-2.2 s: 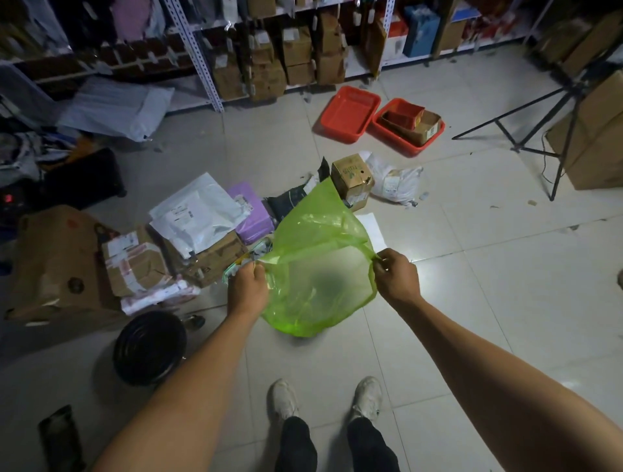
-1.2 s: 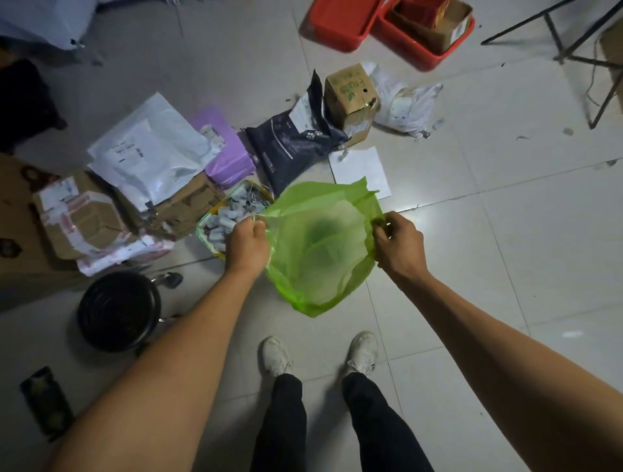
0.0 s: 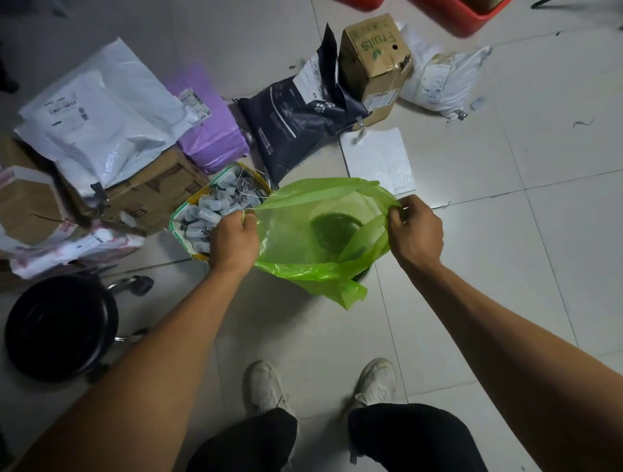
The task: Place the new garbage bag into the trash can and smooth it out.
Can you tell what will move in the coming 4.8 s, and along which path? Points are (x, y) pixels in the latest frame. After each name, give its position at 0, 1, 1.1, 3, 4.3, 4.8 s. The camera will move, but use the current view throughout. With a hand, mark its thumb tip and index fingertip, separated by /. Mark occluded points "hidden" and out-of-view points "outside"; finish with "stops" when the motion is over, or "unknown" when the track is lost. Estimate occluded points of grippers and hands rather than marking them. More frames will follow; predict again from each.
green plastic garbage bag: (323, 236) (340, 234) (340, 234) (339, 238) (330, 253) (336, 254)
left hand: (247, 213)/(249, 231) (287, 196)/(286, 211) (290, 197)/(289, 210) (285, 221)/(284, 235) (282, 247)/(276, 248) (309, 247)/(313, 237)
right hand: (401, 210)/(395, 207) (329, 236)/(333, 242) (324, 238)/(327, 247) (329, 245)/(330, 244) (334, 241)/(335, 247) (345, 225)/(340, 229)

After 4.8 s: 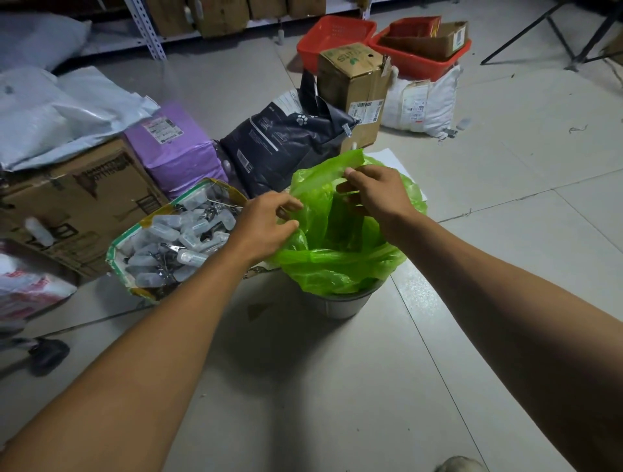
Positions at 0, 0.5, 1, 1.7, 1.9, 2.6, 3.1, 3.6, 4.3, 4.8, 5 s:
green plastic garbage bag: (341, 229) (344, 231) (342, 231) (337, 247) (337, 247) (338, 243) (338, 253) (348, 227) (339, 222) stops
small gray trash can: (338, 276) (338, 276) (338, 276) (335, 270) (336, 270) (335, 277) (335, 277) (343, 258) stops
left hand: (297, 224)/(302, 208) (312, 224)/(296, 196) (303, 239)/(295, 202) (317, 227)/(302, 211) (308, 236)/(298, 216) (307, 262)/(306, 253) (301, 253)/(301, 254) (302, 264)/(291, 264) (295, 238)/(266, 252) (316, 241)/(306, 235) (321, 260)/(319, 249)
right hand: (348, 171)/(341, 179) (370, 192)/(373, 179) (374, 199)/(379, 174) (366, 190)/(379, 205) (369, 196)/(377, 210) (369, 218)/(375, 208) (377, 221)/(387, 230) (398, 217)/(405, 222) (385, 221)/(396, 225) (381, 212)/(390, 191) (388, 218)/(384, 198)

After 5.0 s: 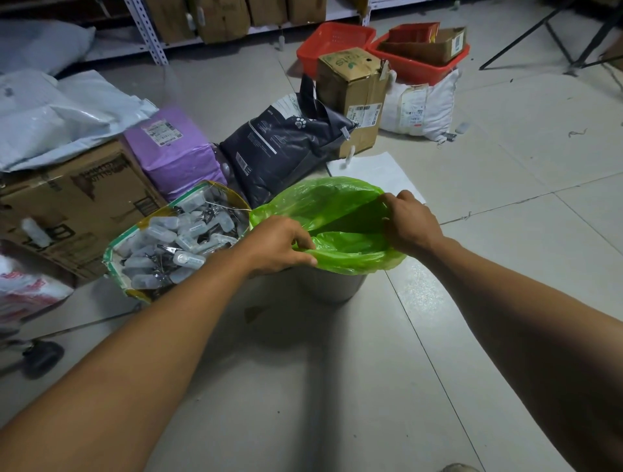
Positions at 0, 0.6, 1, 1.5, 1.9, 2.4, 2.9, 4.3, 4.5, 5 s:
green plastic garbage bag: (336, 226) (334, 226) (336, 229) (339, 266) (340, 270) (340, 273) (333, 299) (328, 314) (323, 305) (321, 293)
small gray trash can: (334, 257) (332, 248) (333, 249) (335, 266) (335, 270) (333, 271) (327, 291) (324, 302) (320, 300) (318, 297)
left hand: (317, 261)/(315, 250) (290, 280)/(288, 274) (299, 233)/(273, 250) (287, 244)/(280, 230) (282, 245)/(285, 226) (288, 248)/(290, 224) (286, 243)/(299, 221) (283, 260)/(297, 237) (281, 258)/(296, 236) (291, 280)/(298, 243)
right hand: (385, 219)/(381, 199) (385, 220)/(395, 205) (381, 215)/(399, 216) (333, 227)/(333, 205) (329, 290)/(320, 250) (319, 274)/(319, 267) (300, 295)/(298, 293) (316, 336)/(298, 331) (309, 304)/(295, 309) (314, 270)/(306, 264)

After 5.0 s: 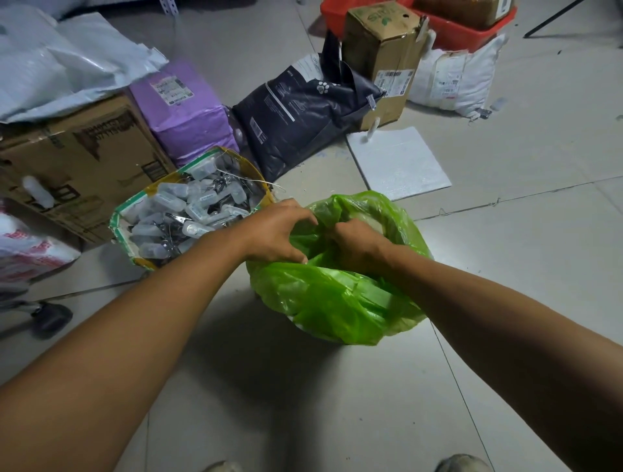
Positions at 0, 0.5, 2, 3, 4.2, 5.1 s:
green plastic garbage bag: (339, 276) (338, 274) (327, 212) (301, 205) (330, 224) (339, 243)
small gray trash can: (339, 282) (340, 286) (327, 249) (302, 233) (327, 236) (337, 251)
left hand: (308, 261)/(317, 222) (304, 268)/(314, 227) (299, 215)/(294, 194) (303, 256)/(307, 249) (282, 211)/(265, 174) (285, 221)/(296, 194)
right hand: (332, 251)/(323, 244) (322, 262)/(314, 248) (349, 241)/(351, 222) (358, 215)/(358, 214) (328, 229)/(325, 219) (324, 283)/(313, 267)

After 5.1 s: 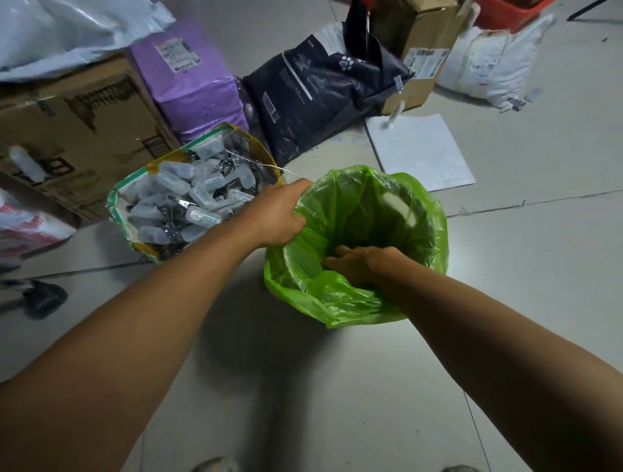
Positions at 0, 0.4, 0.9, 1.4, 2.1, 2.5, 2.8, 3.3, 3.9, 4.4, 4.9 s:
green plastic garbage bag: (356, 243) (352, 249) (363, 254) (368, 255) (363, 247) (364, 234) (357, 215) stops
small gray trash can: (354, 253) (352, 257) (363, 268) (368, 271) (362, 263) (363, 255) (355, 246) (350, 240) (349, 234) (351, 239) (352, 240)
left hand: (300, 217)/(313, 187) (299, 217)/(316, 188) (311, 219)/(332, 193) (316, 217)/(337, 195) (312, 214)/(329, 191) (307, 210)/(319, 188) (295, 206)/(298, 189) (288, 202)/(288, 187) (289, 205)/(285, 186) (290, 205)/(289, 170) (288, 207)/(287, 181)
right hand: (336, 285)/(324, 265) (353, 285)/(340, 284) unknown

